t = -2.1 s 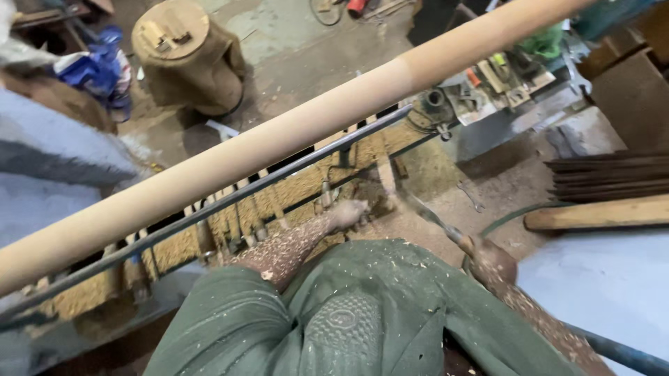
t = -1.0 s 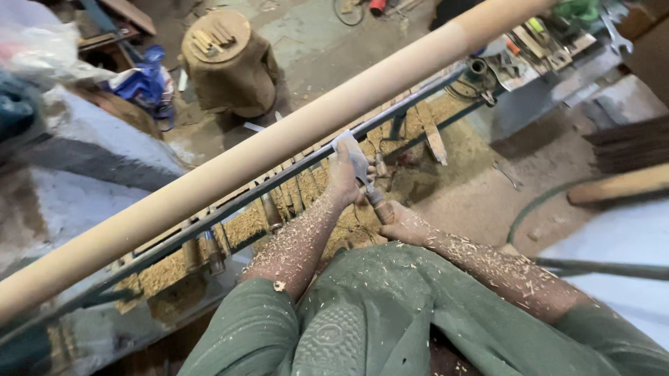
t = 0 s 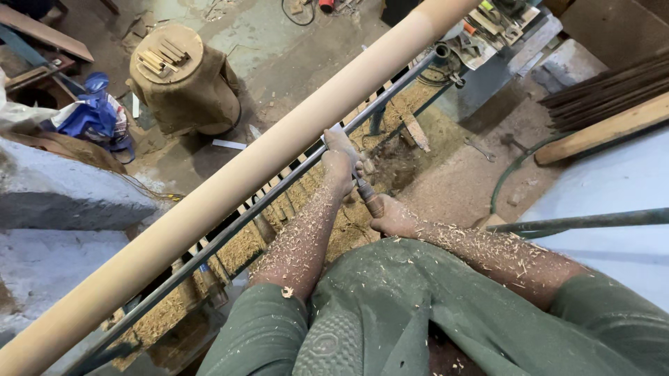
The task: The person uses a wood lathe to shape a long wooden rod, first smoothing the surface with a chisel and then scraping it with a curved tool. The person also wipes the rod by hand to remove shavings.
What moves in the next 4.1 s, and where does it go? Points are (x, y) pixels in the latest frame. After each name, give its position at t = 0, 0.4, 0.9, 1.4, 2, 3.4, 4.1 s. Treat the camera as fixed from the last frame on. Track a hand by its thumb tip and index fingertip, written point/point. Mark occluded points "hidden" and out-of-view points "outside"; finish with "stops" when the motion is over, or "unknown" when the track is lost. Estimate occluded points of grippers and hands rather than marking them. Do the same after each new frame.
wide flat chisel with wooden handle: (361, 183) (367, 179) (371, 176) (374, 171) (379, 169) (394, 158) (400, 152)
left hand: (328, 135)/(353, 152) (328, 129)/(359, 148) (334, 124)/(360, 144) (338, 120)/(362, 137) (343, 117)/(370, 135) (359, 102)/(384, 123) (365, 97)/(390, 119)
right hand: (373, 224)/(374, 207) (382, 218)/(384, 205) (385, 214)/(384, 195) (387, 210)/(379, 182) (392, 208)/(394, 195) (404, 197)/(397, 183) (410, 191)/(414, 182)

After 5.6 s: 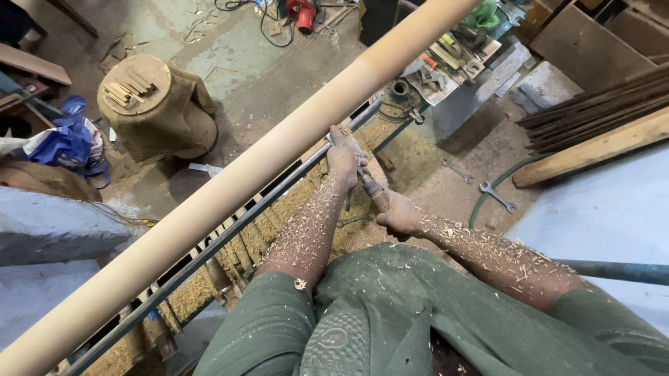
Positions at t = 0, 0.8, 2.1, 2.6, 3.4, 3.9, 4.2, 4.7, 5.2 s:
wide flat chisel with wooden handle: (367, 180) (384, 167) (403, 149) (444, 189) (329, 229) (290, 256) (288, 253) (295, 250) (296, 250)
left hand: (332, 126)/(356, 147) (348, 112)/(373, 135) (367, 95)/(385, 113) (383, 164)/(382, 190) (295, 202)/(321, 203) (251, 212)/(281, 226) (248, 205)/(278, 225) (269, 206)/(282, 222) (255, 197)/(286, 219)
right hand: (379, 219)/(377, 206) (398, 203)/(393, 193) (416, 185)/(412, 171) (455, 214)/(455, 201) (353, 269)/(354, 245) (307, 299)/(312, 279) (303, 296)/(306, 271) (311, 289)/(315, 266) (311, 290)/(313, 268)

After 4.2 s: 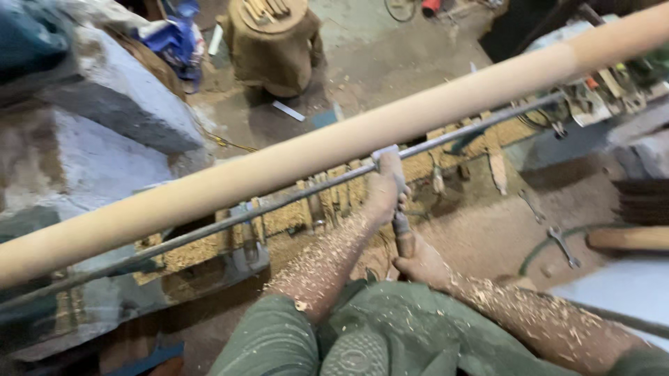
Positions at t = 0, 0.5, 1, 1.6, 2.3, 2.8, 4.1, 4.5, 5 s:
wide flat chisel with wooden handle: (398, 214) (400, 214) (409, 214) (418, 210) (427, 206) (437, 202) (458, 195) stops
left hand: (383, 153)/(401, 184) (398, 163)/(405, 183) (397, 149)/(413, 181) (412, 146)/(421, 177) (425, 141)/(432, 175) (433, 136)/(441, 171) (454, 131)/(461, 159) stops
right hand: (396, 259)/(401, 238) (398, 257)/(404, 238) (407, 257)/(411, 238) (416, 254)/(421, 245) (424, 249)/(428, 238) (434, 246)/(437, 236) (455, 238)/(460, 233) (458, 238)/(464, 232) (462, 237)/(467, 231)

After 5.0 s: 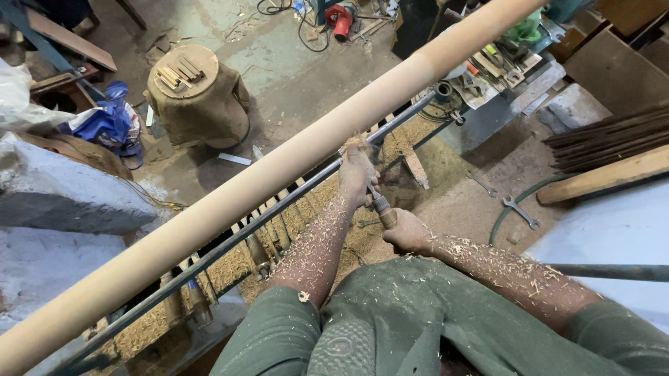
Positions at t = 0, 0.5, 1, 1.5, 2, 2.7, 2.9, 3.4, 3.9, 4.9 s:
wide flat chisel with wooden handle: (375, 195) (380, 192) (384, 188) (392, 182) (398, 178) (408, 172) (409, 170) (417, 166) (427, 158) (446, 146)
left hand: (352, 143)/(369, 168) (355, 138)/(373, 164) (360, 133)/(377, 155) (368, 130)/(386, 153) (373, 127)/(390, 149) (380, 121)/(393, 139) (381, 117)/(396, 139) (389, 114)/(406, 138) (400, 106)/(413, 124) (417, 94)/(434, 118)
right hand: (386, 236)/(390, 228) (390, 231)/(393, 225) (392, 228)/(396, 222) (400, 221)/(405, 215) (407, 217)/(411, 209) (415, 211)/(417, 203) (414, 210)/(416, 201) (422, 202)/(422, 194) (435, 193)/(433, 187) (456, 178)/(456, 169)

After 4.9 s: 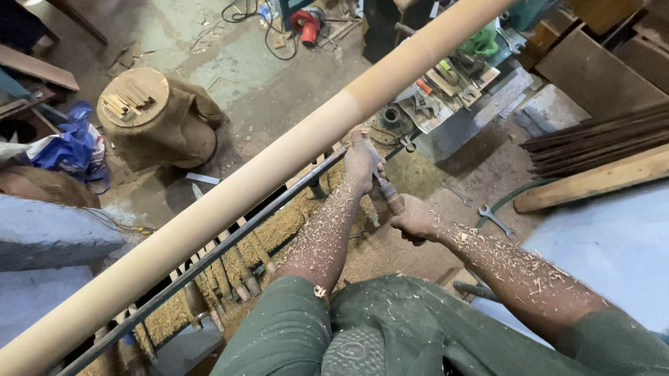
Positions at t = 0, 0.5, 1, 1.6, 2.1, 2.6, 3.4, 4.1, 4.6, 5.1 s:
wide flat chisel with wooden handle: (385, 186) (389, 182) (463, 253) (335, 238) (259, 297) (232, 318) (239, 308) (247, 300) (261, 291) (270, 281)
left hand: (353, 130)/(374, 154) (361, 127)/(380, 148) (333, 259)/(322, 266) (279, 256)/(292, 251) (220, 262)/(254, 263) (194, 263)/(229, 273) (201, 252)/(233, 271) (208, 244)/(242, 261) (221, 234)/(254, 252) (229, 223)/(255, 248)
right hand: (393, 224)/(394, 212) (401, 220)/(401, 208) (484, 272)/(482, 258) (352, 272)/(351, 248) (276, 341)/(278, 326) (239, 369)/(243, 351) (243, 354)/(250, 345) (253, 344)/(259, 336) (266, 333)/(273, 327) (276, 324)/(283, 316)

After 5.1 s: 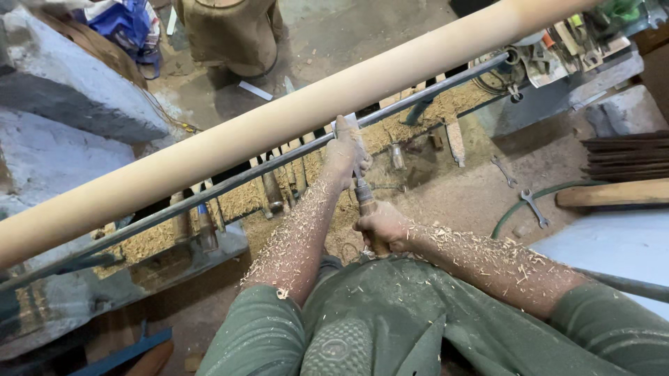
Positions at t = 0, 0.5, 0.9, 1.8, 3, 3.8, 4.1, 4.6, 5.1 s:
wide flat chisel with wooden handle: (361, 185) (369, 182) (377, 179) (396, 170) (412, 161) (420, 156) (423, 153) (433, 151) (440, 149)
left hand: (337, 115)/(356, 148) (347, 113)/(365, 141) (356, 108)/(375, 137) (375, 98)/(394, 128) (394, 93)/(409, 122) (403, 88)/(420, 117) (408, 86)/(423, 117) (421, 83)/(431, 108) (429, 78)/(438, 108)
right hand: (355, 227)/(361, 222) (363, 222)/(370, 216) (370, 217)/(377, 213) (386, 208)/(394, 207) (404, 200)/(411, 197) (411, 194)/(418, 193) (415, 194)/(422, 193) (423, 190)/(430, 190) (431, 187)/(437, 185)

